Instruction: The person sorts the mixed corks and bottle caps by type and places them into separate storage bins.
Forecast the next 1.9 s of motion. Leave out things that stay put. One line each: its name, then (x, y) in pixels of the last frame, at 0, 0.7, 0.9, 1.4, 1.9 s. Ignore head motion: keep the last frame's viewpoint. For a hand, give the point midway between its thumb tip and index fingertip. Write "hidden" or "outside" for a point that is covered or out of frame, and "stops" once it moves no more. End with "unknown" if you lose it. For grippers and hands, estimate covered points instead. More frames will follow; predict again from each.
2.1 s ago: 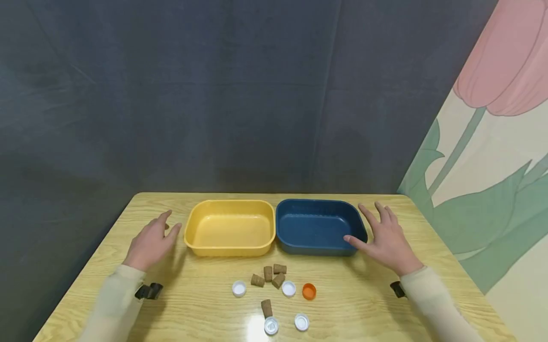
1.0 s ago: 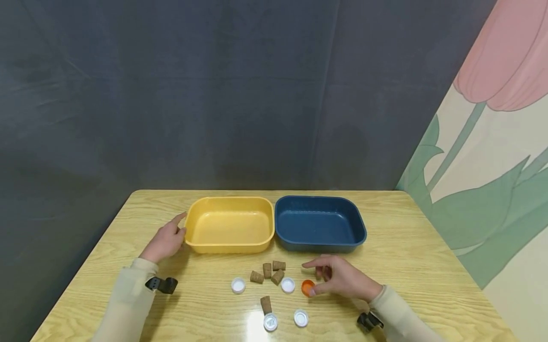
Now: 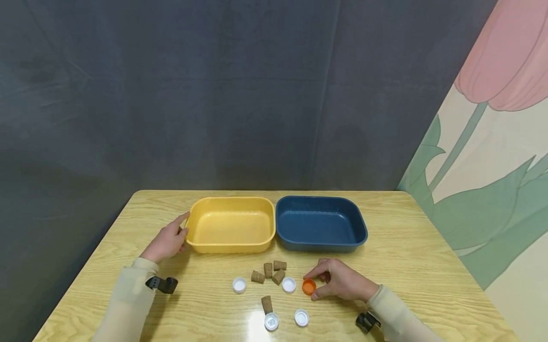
orange bottle cap: (309, 287) (310, 273) (312, 261) (319, 231) (321, 211)
right hand: (313, 290) (315, 276) (317, 265) (324, 234) (326, 214)

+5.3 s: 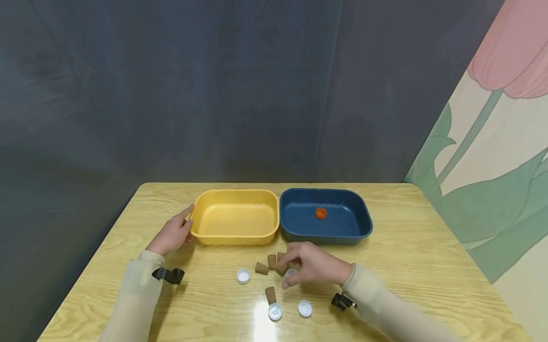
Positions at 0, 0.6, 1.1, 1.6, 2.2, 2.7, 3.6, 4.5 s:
brown cork: (271, 294) (271, 294) (271, 293) (271, 293) (271, 284) (273, 265) (263, 219) (244, 202)
right hand: (285, 278) (276, 297) (276, 297) (276, 297) (275, 285) (277, 267) (268, 222) (249, 205)

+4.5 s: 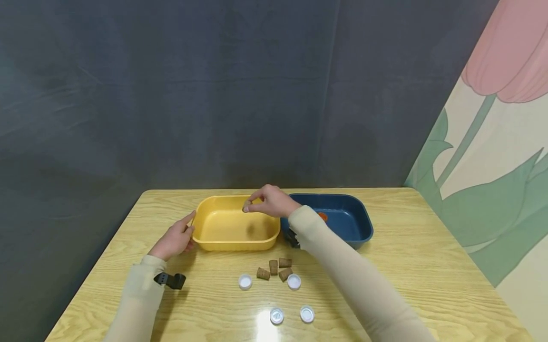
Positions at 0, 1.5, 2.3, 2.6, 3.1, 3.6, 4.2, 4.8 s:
brown cork: (246, 206) (242, 216) (244, 227) stops
right hand: (251, 210) (245, 220) (247, 222) (253, 236) (274, 268) (297, 294) (308, 313) (310, 317)

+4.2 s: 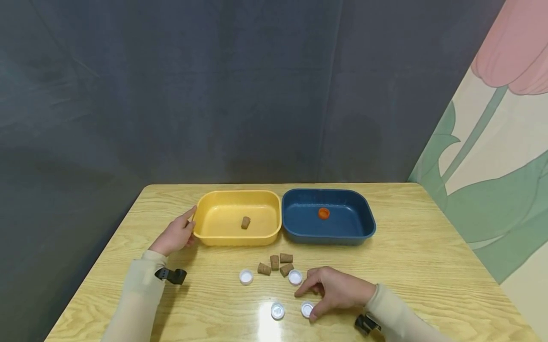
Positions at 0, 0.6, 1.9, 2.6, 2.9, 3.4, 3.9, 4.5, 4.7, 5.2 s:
white bottle cap: (307, 310) (307, 310) (309, 284) (321, 237) (323, 221) (322, 204) (318, 200) (318, 203) stops
right hand: (309, 310) (311, 314) (313, 288) (325, 242) (326, 225) (326, 207) (323, 203) (324, 206) stops

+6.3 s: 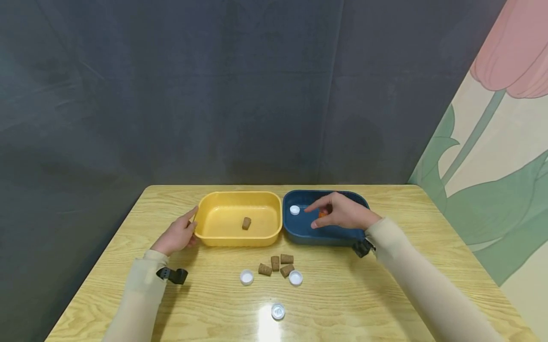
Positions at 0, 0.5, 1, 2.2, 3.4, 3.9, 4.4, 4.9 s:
brown cork: (287, 270) (287, 270) (287, 270) (287, 270) (285, 259) (279, 244) (266, 226) (255, 212)
right hand: (314, 220) (302, 255) (292, 273) (289, 274) (288, 261) (281, 247) (270, 230) (257, 216)

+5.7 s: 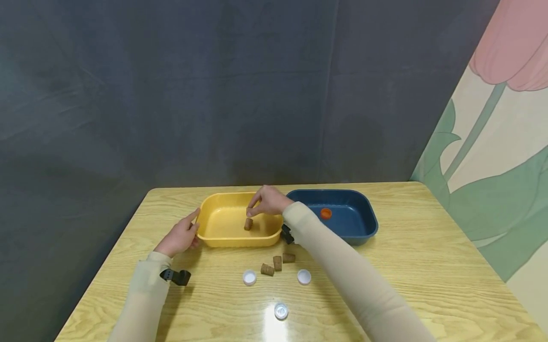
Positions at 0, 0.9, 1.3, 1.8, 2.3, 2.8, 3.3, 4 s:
brown cork: (250, 212) (248, 216) (264, 226) stops
right hand: (253, 214) (251, 217) (250, 215) (263, 226) (292, 257) (305, 268) (309, 272) (309, 276)

